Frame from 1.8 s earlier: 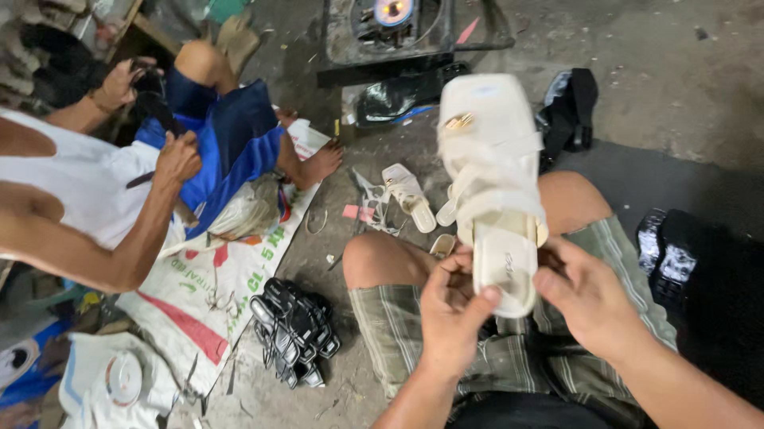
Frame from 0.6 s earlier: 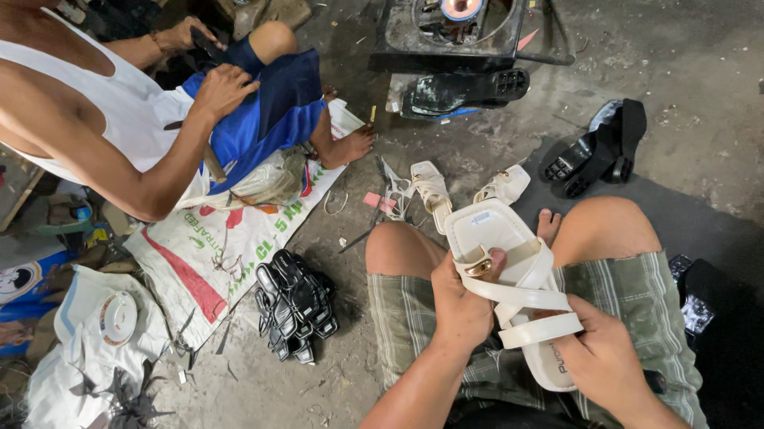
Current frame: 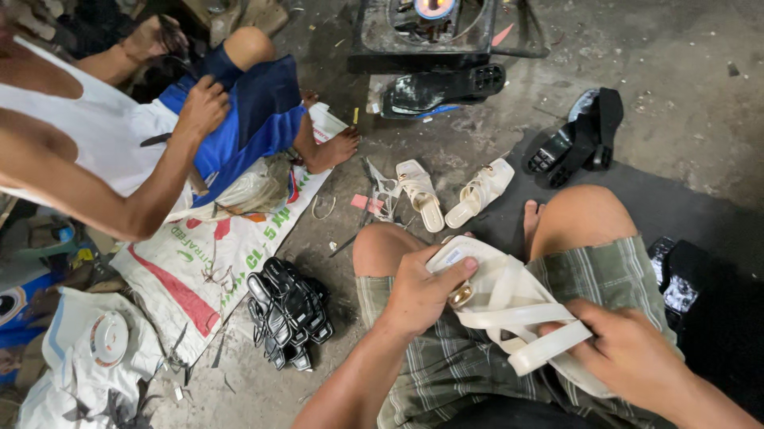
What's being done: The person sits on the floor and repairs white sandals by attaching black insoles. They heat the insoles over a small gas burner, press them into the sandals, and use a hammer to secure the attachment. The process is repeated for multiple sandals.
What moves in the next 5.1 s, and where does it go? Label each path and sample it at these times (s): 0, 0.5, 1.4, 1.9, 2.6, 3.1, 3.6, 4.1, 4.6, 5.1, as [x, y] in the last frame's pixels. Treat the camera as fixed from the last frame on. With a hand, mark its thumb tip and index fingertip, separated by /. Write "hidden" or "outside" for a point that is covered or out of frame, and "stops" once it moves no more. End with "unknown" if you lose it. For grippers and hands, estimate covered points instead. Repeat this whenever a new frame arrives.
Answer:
white strappy sandal with gold buckle: [519, 316] [500, 311] [510, 340] [519, 340] [518, 331] [521, 330] [521, 333] [527, 349] [525, 323] [529, 323]
black-handled hammer: hidden hidden [643, 368] outside [619, 419] [627, 403] [634, 400] [645, 377] [647, 332] [641, 359]
left hand: [473, 264]/[475, 262] [508, 298]/[464, 222] [513, 394]/[515, 271] [519, 401]/[522, 266] [523, 396]/[527, 275] [526, 389]/[535, 291] [530, 364]/[519, 250] [530, 360]/[531, 263] [531, 332]/[510, 220] [539, 349]/[528, 270]
right hand: [553, 336]/[558, 324] [537, 374]/[538, 313] [612, 383]/[604, 335] [563, 424]/[562, 405] [560, 413]/[556, 395] [567, 411]/[557, 392] [574, 393]/[567, 376] [585, 387]/[576, 371] [579, 350]/[569, 336] [580, 362]/[574, 347]

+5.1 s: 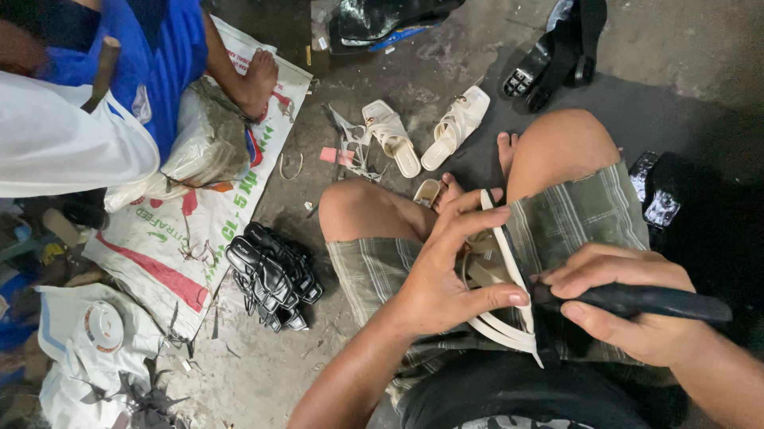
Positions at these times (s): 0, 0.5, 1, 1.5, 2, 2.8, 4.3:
white strappy sandal with gold buckle: [507, 280] [511, 288] [514, 305] [528, 320] [497, 293] [479, 291] [492, 286]
black-handled hammer: [633, 300] [647, 303] [659, 312] [672, 289] [644, 328] [612, 353] [617, 344]
left hand: [521, 306]/[502, 222] [523, 303]/[515, 236] [527, 301]/[521, 257] [544, 312]/[540, 272] [510, 340]/[518, 248] [511, 358]/[506, 336] [518, 354]/[534, 283]
right hand: [567, 310]/[560, 294] [574, 318]/[563, 297] [579, 319]/[571, 300] [593, 316]/[577, 296] [560, 338]/[552, 322] [561, 370]/[552, 355] [564, 378]/[545, 345]

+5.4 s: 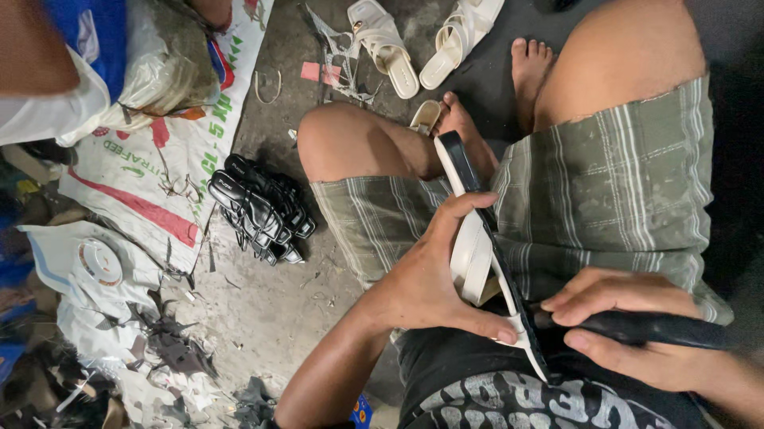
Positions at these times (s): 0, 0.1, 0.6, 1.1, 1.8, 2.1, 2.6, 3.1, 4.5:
white strappy sandal with gold buckle: [487, 256] [486, 257] [486, 257] [486, 252] [488, 254] [483, 257] [491, 258] [489, 259] [498, 294]
black-handled hammer: [633, 328] [631, 333] [628, 311] [622, 311] [619, 294] [622, 304] [636, 334] [630, 267] [674, 282]
left hand: [504, 339]/[485, 197] [508, 337]/[485, 198] [500, 331]/[480, 188] [509, 333]/[474, 187] [508, 320]/[478, 182] [498, 320]/[484, 202] [517, 337]/[511, 228] [513, 333]/[499, 200] [490, 275]/[474, 176]
right hand: [571, 342]/[562, 322] [569, 348]/[560, 326] [572, 340]/[559, 325] [563, 341]/[551, 326] [567, 324]/[555, 314] [574, 332]/[563, 320] [573, 356]/[559, 339] [547, 294]/[533, 277] [547, 295]/[531, 276]

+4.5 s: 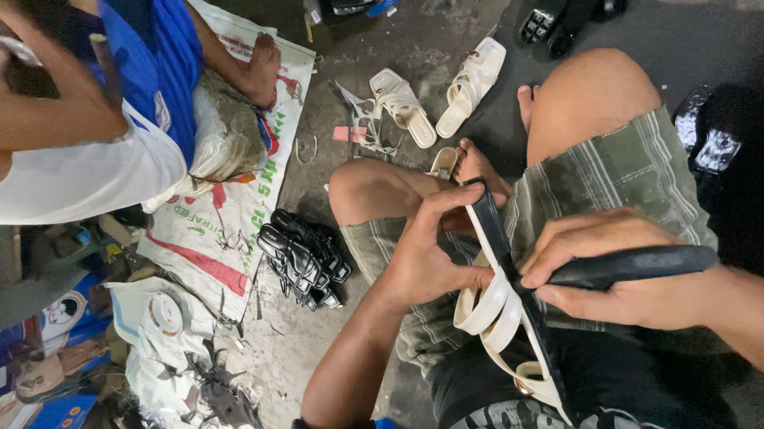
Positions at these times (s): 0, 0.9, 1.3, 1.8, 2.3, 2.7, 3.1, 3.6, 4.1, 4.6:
white strappy sandal with gold buckle: [507, 304] [510, 305] [483, 257] [582, 190] [573, 206] [566, 191] [680, 84] [645, 42] [645, 42] outside
black-handled hammer: [621, 266] [605, 226] [594, 318] [608, 317] [608, 317] [608, 317] [608, 317] hidden hidden hidden
left hand: [497, 285]/[472, 194] [497, 274]/[485, 200] [499, 250]/[472, 160] [467, 168]/[445, 127] [494, 197]/[498, 171] [486, 172]/[488, 146] [581, 123]/[569, 67] [598, 89]/[592, 56] [614, 56]/[607, 30] [514, 161]/[505, 144]
right hand: [550, 300]/[534, 283] [544, 276]/[532, 266] [620, 316]/[580, 251] [685, 216]/[661, 203] [645, 206]/[629, 225] [656, 214]/[632, 217] [686, 158]/[668, 150] [618, 126]/[629, 126] [631, 89]/[658, 83] outside

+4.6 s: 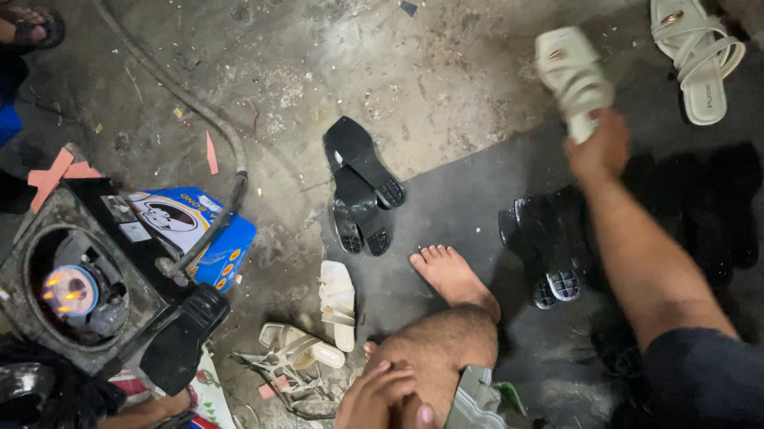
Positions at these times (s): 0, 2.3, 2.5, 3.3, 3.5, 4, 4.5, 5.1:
black sole: hidden hidden hidden [166, 221] [180, 200] [156, 232] [287, 243] [126, 256]

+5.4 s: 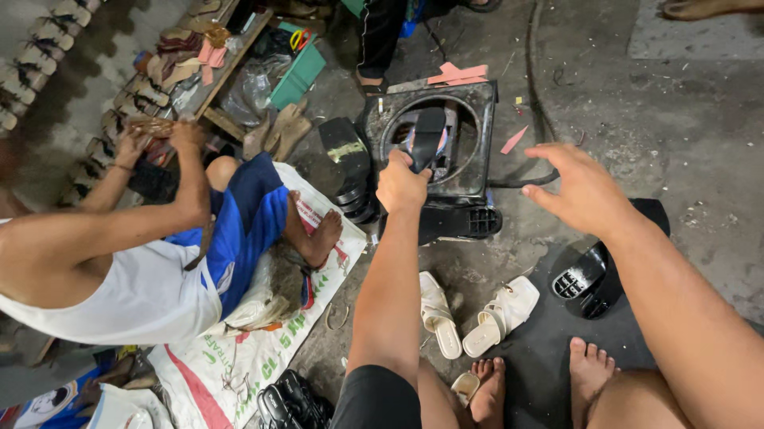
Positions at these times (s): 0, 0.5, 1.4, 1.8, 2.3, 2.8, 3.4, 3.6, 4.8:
black sole: [426, 138] [529, 411] outside outside outside outside outside outside outside
white strappy sandal: [500, 316] [500, 316] [516, 313] [526, 168] [391, 101] [434, 138] [468, 327] outside outside
left hand: [429, 174]/[405, 164] [516, 372]/[519, 367] [468, 309]/[459, 291] [516, 307]/[506, 286] [515, 313]/[494, 286] [510, 319]/[487, 288] [372, 300]/[379, 268] outside/[388, 381] outside
right hand: [525, 192]/[530, 150] [585, 260]/[585, 255] [556, 330]/[548, 313] [539, 200]/[552, 176] [391, 109]/[390, 91] [431, 146]/[427, 128] [488, 324]/[485, 300] outside outside

